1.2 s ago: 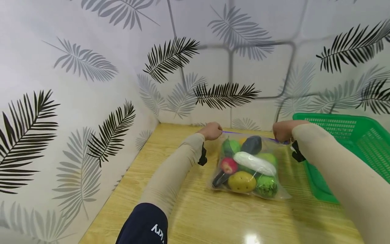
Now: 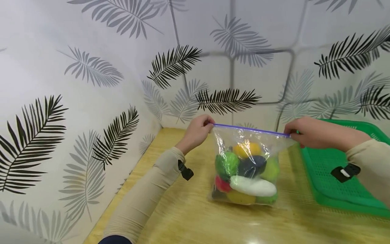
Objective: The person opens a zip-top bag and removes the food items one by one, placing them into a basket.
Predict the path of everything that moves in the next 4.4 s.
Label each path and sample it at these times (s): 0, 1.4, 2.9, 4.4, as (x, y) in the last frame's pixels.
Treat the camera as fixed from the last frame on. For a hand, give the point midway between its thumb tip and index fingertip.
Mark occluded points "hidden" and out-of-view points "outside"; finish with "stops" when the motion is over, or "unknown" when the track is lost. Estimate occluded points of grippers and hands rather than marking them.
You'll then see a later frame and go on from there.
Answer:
left hand: (213, 124) (256, 129) (264, 135) (210, 128)
right hand: (279, 136) (286, 136) (290, 139) (290, 139)

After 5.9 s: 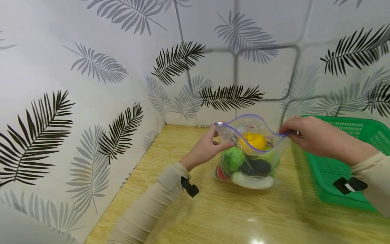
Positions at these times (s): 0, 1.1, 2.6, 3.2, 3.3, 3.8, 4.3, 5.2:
small yellow pumpkin: (252, 142) (252, 142) (323, 124) (338, 148) (338, 151) (346, 151) stops
left hand: (229, 132) (233, 142) (235, 145) (238, 147) stops
right hand: (276, 135) (258, 136) (314, 125) (326, 146) (325, 146) (290, 121) (244, 146) (239, 154)

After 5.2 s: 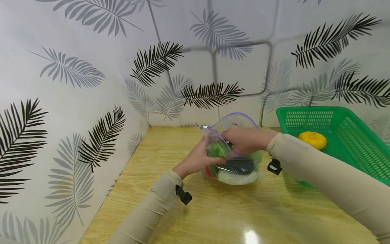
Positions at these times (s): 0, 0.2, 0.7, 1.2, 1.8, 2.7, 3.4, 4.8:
bumpy green round fruit: (219, 149) (225, 142) (265, 115) (306, 136) (317, 158) (311, 160) stops
light green pear: (249, 147) (249, 147) (249, 147) (249, 147) (249, 147) (249, 147) hidden (235, 142)
right hand: (223, 150) (225, 140) (262, 114) (298, 132) (306, 151) (253, 133) (242, 146) (235, 140)

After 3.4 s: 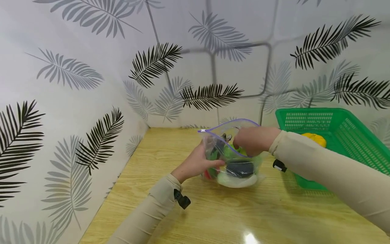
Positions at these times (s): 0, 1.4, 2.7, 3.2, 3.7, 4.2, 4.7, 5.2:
light green pear: hidden (234, 144) (329, 150) (327, 152) (325, 155) stops
right hand: (241, 148) (234, 141) (319, 146) unknown

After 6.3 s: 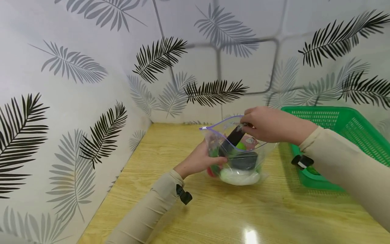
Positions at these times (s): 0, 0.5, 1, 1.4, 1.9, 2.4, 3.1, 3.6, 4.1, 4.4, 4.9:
long dark purple eggplant: (232, 140) (272, 126) (319, 115) (320, 133) (318, 146) (325, 160) stops
dark avocado: (244, 160) (244, 160) (244, 160) (244, 160) (244, 160) (244, 160) (244, 160) (244, 160) (240, 158) (239, 144) (299, 124)
right hand: (241, 131) (286, 114) (340, 100) (326, 122) (322, 147) unknown

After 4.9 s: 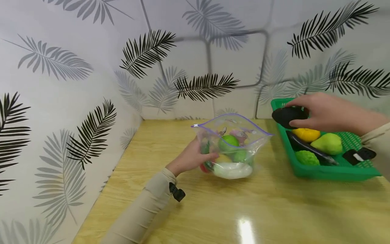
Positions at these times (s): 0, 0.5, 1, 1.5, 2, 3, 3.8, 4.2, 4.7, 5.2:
dark avocado: (289, 117) (305, 141) (300, 144) stops
bumpy green round fruit: (229, 144) (229, 144) (229, 144) (229, 144) (229, 144) (226, 147) (245, 124) (291, 126) (336, 157) (331, 160)
right hand: (280, 119) (298, 137) (293, 136) (254, 122) (225, 137) (219, 137) (241, 123) (284, 124) (320, 151) (317, 153)

